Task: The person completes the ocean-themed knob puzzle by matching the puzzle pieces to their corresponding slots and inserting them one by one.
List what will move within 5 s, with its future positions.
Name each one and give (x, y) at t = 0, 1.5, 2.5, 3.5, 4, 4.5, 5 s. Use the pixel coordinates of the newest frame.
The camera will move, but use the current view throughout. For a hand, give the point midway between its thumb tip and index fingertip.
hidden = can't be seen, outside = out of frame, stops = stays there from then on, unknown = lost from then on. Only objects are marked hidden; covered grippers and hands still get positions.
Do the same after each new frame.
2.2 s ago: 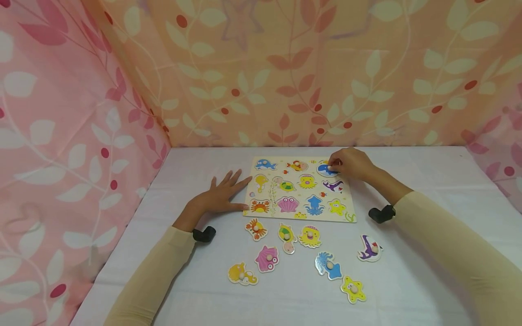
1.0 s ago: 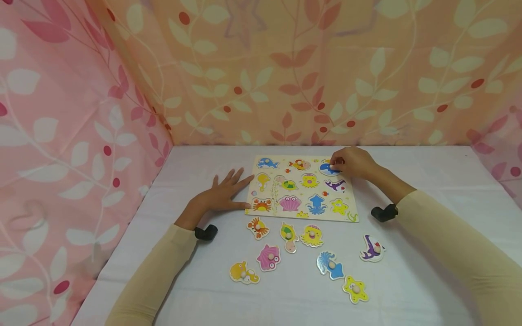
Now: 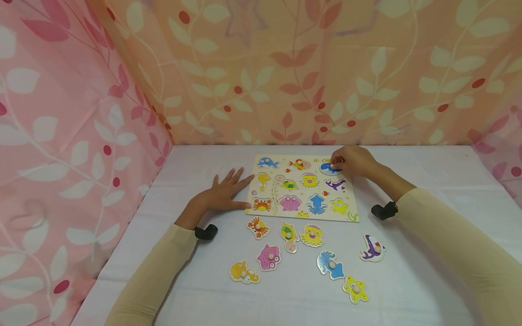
right hand: (332, 168) (331, 167) (336, 169) (362, 209) (373, 240) (378, 254) (377, 254)

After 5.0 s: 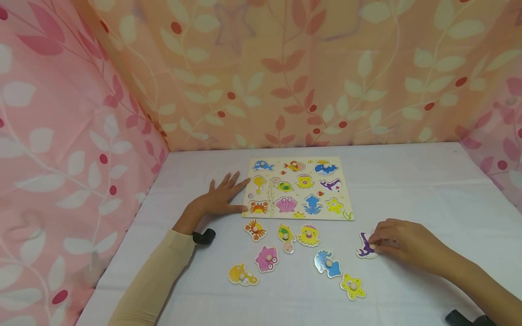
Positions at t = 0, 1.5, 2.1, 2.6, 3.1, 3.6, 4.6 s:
purple shark puzzle piece: (367, 246) (363, 236) (352, 211) (342, 196) (333, 186) stops
right hand: (372, 251) (368, 242) (355, 218) (346, 201) (338, 188) (336, 183) (335, 185)

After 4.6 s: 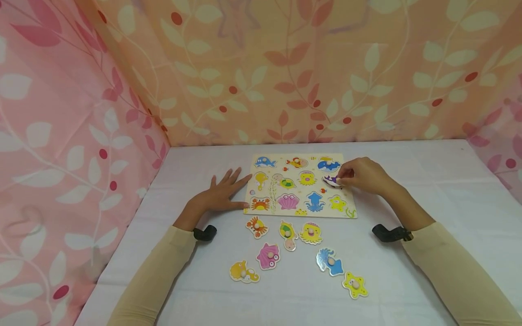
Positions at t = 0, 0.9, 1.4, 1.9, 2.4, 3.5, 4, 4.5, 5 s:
yellow octopus puzzle piece: (311, 233) (311, 233) (311, 233) (311, 233) (311, 233) (311, 233) (310, 233) (310, 233) (312, 221)
right hand: (339, 183) (337, 185) (336, 186) (335, 186) (326, 189) (309, 238) (308, 234) (306, 232) (309, 222)

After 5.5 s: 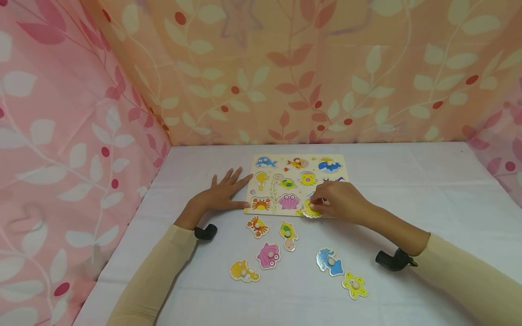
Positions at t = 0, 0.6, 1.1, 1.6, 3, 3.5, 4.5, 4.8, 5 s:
yellow octopus puzzle piece: (313, 207) (313, 196) (310, 185) (309, 182) stops
right hand: (310, 209) (310, 197) (309, 186) (307, 181) (306, 178) (306, 178) (310, 180) (314, 194) (318, 205)

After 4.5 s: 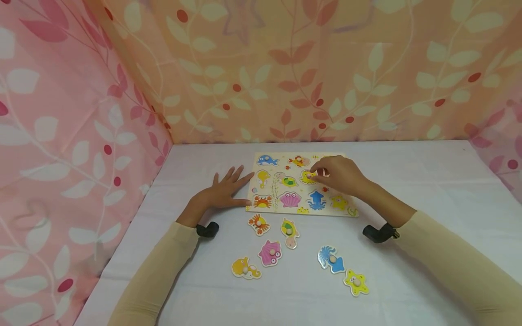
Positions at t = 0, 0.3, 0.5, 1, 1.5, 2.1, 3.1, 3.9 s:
blue squid puzzle piece: (331, 259) (331, 259) (331, 259) (331, 259) (331, 259) (332, 260) (331, 258) (332, 239)
right hand: (311, 178) (315, 193) (320, 203) (326, 229) (326, 243) (327, 258) (329, 262) (330, 245)

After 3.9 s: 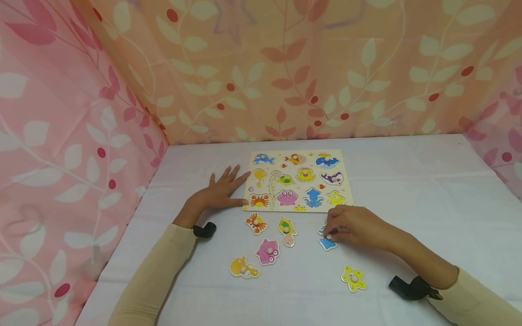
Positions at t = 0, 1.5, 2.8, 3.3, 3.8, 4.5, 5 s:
blue squid puzzle piece: (329, 236) (329, 227) (321, 201) (315, 197) stops
right hand: (327, 243) (329, 229) (319, 203) (313, 198) stops

